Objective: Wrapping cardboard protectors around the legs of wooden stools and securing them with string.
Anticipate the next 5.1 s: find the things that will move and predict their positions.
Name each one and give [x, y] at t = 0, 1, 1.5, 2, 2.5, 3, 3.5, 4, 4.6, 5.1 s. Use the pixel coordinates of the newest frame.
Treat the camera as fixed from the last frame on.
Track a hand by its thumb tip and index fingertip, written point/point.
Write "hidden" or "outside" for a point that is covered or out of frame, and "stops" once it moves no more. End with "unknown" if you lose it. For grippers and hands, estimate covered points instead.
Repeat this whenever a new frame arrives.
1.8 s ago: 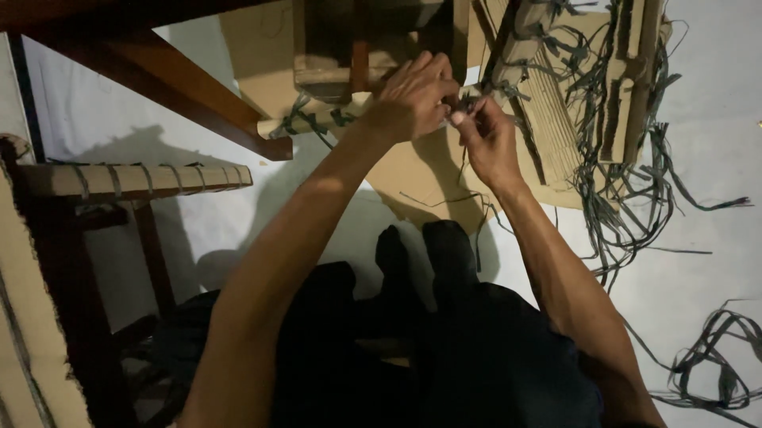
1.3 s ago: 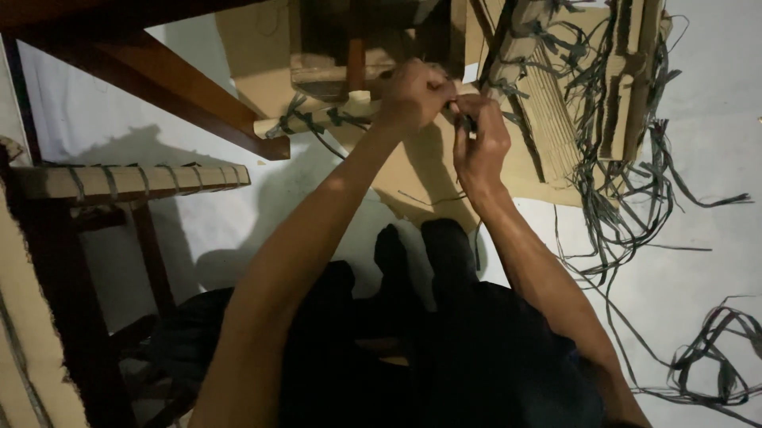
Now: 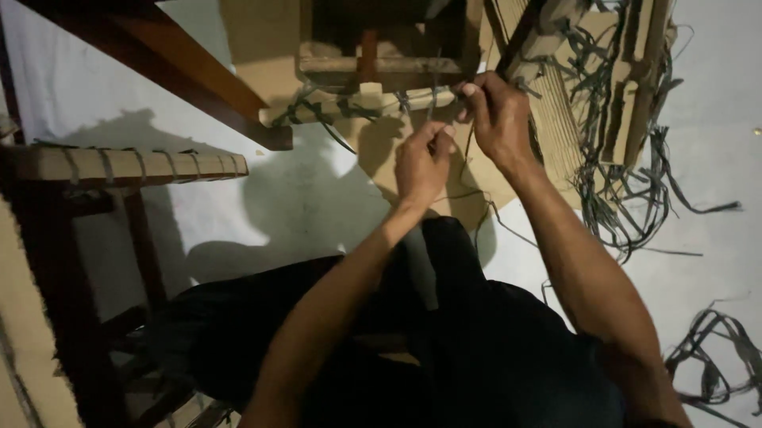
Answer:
brown wooden stool: [173, 59] [173, 59] [173, 59] [173, 59] [173, 59] [173, 59] [173, 59] outside outside outside
gray plastic string: [443, 105] [445, 95] [454, 97] [462, 97] [460, 112] [484, 63] stops
left hand: [447, 127]/[448, 130] [433, 65]/[443, 61] [458, 98]/[460, 72] [451, 90]/[458, 76] [448, 89]/[445, 89] [339, 195]/[338, 173] [228, 91]/[187, 50] outside outside [197, 107]/[146, 65]
right hand: [470, 82]/[468, 91] [458, 96]/[465, 99] [461, 103]/[465, 98] [465, 98]/[471, 89] [471, 127]/[471, 120] [507, 202]/[509, 193] outside outside outside unknown

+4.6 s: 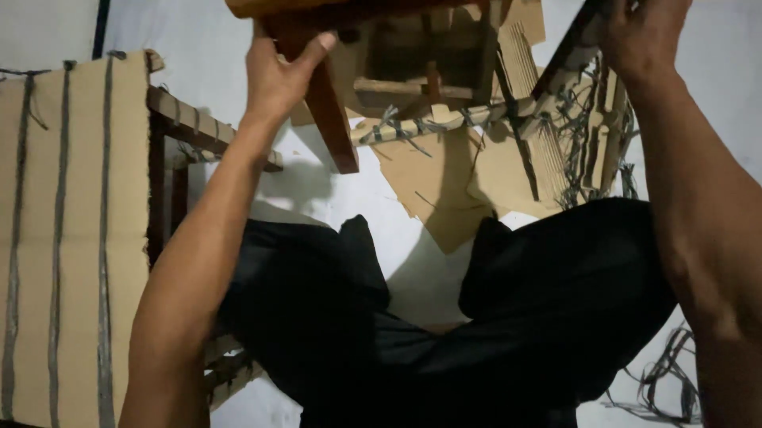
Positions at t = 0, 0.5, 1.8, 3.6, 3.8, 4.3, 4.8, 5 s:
brown wooden stool: [393, 12] [313, 110] stops
long folded cardboard strip: hidden hidden [646, 175] [313, 138] [329, 134] [277, 123] [279, 123] [281, 127]
gray plastic string: hidden hidden hidden [437, 219] [437, 219] [437, 219] [451, 215] [450, 201]
left hand: [330, 42]/[308, 32] [283, 118]/[245, 86] [342, 182]/[345, 166] [251, 104]/[237, 99] [254, 99]/[231, 89] [256, 106]/[220, 85] [257, 104]/[220, 86] [261, 107]/[225, 92]

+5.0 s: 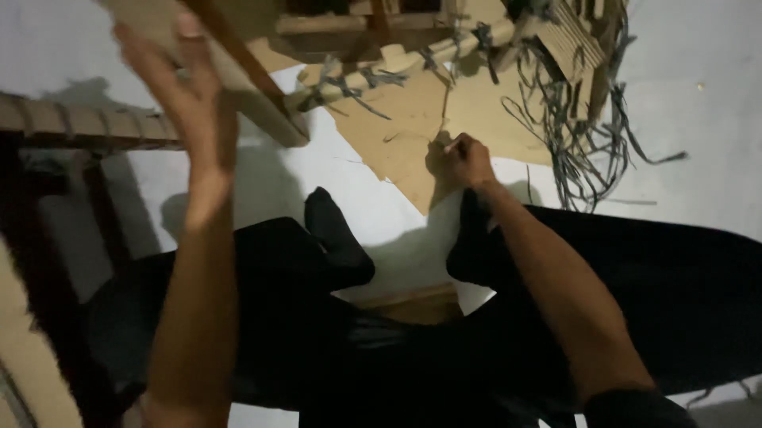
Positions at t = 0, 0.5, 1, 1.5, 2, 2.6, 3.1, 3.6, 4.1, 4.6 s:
long folded cardboard strip: [220, 65] [173, 108] [44, 100] [80, 61] [150, 47] [74, 86] [42, 102] [3, 148] stops
gray plastic string: [443, 140] [333, 160] [276, 107] hidden hidden [48, 85] [37, 111] outside outside outside
left hand: [184, 40]/[124, 17] [180, 48]/[119, 17] [148, 41]/[87, 15] [139, 23]/[93, 16] outside [92, 24]/[102, 24] [123, 50]/[115, 52] [139, 83]/[117, 80] [141, 86]/[113, 83] [123, 73]/[98, 43]
right hand: [449, 148]/[449, 147] [341, 90]/[343, 99] outside outside [155, 4]/outside [144, 24]/outside [165, 23]/[173, 27] [125, 61]/[86, 51] [132, 84]/[81, 61] [144, 61]/[124, 58]

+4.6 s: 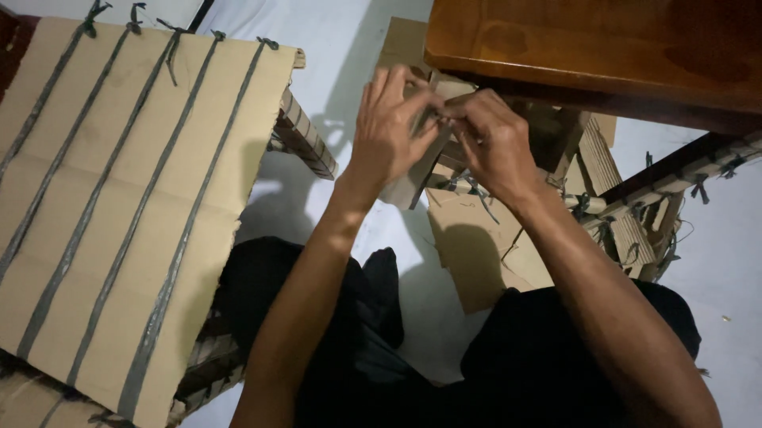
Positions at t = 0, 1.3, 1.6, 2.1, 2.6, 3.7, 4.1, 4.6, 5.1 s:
gray plastic string: [438, 109] [444, 104] [457, 104] [460, 99] [474, 99] [467, 97] [458, 101] stops
left hand: [430, 119]/[435, 100] [441, 112]/[436, 104] [453, 101]/[456, 116] [410, 98]/[420, 100] [441, 106]/[442, 103] [453, 109]/[453, 99] [432, 108]/[430, 104] [451, 107]/[445, 112] [441, 89]/[450, 79]
right hand: [451, 120]/[444, 114] [462, 121]/[459, 111] [465, 121]/[462, 112] [500, 105]/[505, 115] [505, 97]/[509, 109] [468, 104]/[472, 101] [476, 103]/[476, 103] [465, 98]/[465, 92] [468, 98]/[465, 95]

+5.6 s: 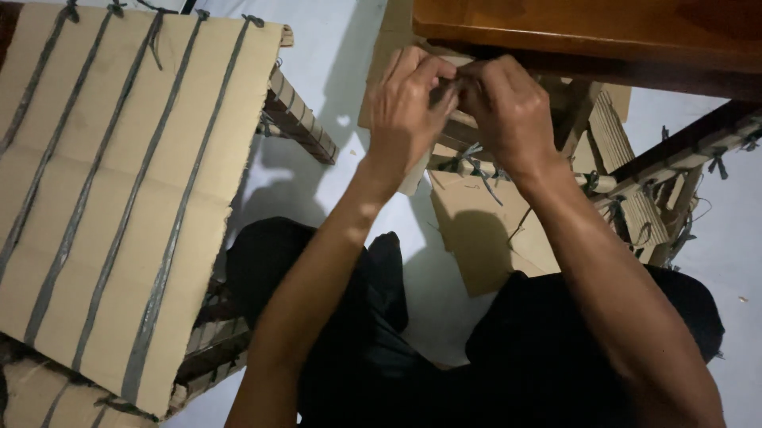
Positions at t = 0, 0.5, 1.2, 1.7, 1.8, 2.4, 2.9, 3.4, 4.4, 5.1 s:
long folded cardboard strip: [425, 125] [425, 125] [425, 125] [425, 125] [437, 104] [459, 113] [450, 120] [441, 111] stops
gray plastic string: hidden hidden hidden hidden hidden [601, 258] [518, 174] [479, 97] [436, 119] [430, 123]
left hand: [451, 89]/[450, 75] [459, 68]/[457, 75] [440, 83]/[439, 78] [414, 131]/[380, 95] [424, 138]/[388, 98] [422, 152]/[399, 108] [389, 92]/[393, 79] [422, 67]/[429, 52] [425, 127]/[417, 128] [433, 116]/[430, 123]
right hand: [466, 88]/[470, 77] [474, 77]/[477, 78] [514, 129]/[517, 116] [568, 280]/[570, 283] [582, 279]/[586, 279] [602, 263]/[611, 262] [533, 159]/[529, 151] [483, 76]/[484, 80] [455, 124]/[459, 120] [441, 124]/[431, 116]

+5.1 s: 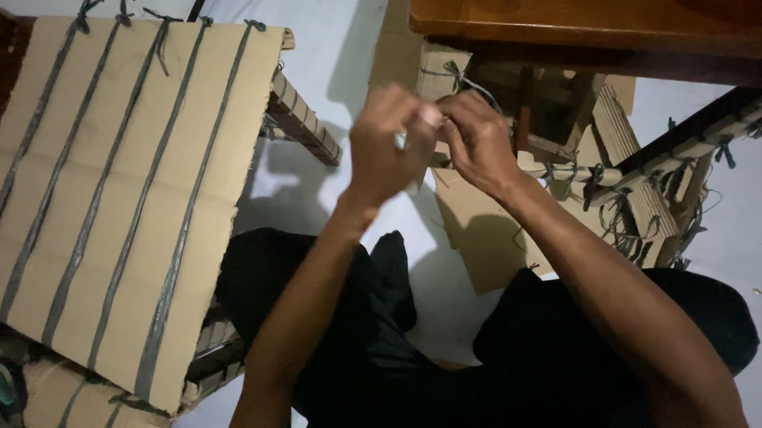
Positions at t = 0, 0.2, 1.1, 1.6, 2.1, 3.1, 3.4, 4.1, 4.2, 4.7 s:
gray plastic string: [429, 121] [428, 112] [451, 106] [453, 103] [442, 90] [445, 95] [450, 97] [458, 98] [457, 98] [453, 93]
left hand: [430, 113]/[428, 120] [420, 101]/[426, 99] [444, 111]/[440, 105] [446, 101]/[448, 109] [395, 81]/[402, 87] [428, 92]/[429, 96] [443, 97]/[442, 100] [441, 100]/[446, 102] [439, 100]/[442, 103] [441, 102]/[436, 101]
right hand: [439, 122]/[429, 115] [444, 125]/[437, 112] [460, 120]/[466, 113] [466, 116]/[465, 108] [493, 94]/[496, 101] [465, 96]/[469, 99] [467, 97]/[466, 102] [452, 106]/[447, 116] [452, 105]/[448, 116] [462, 90]/[448, 109]

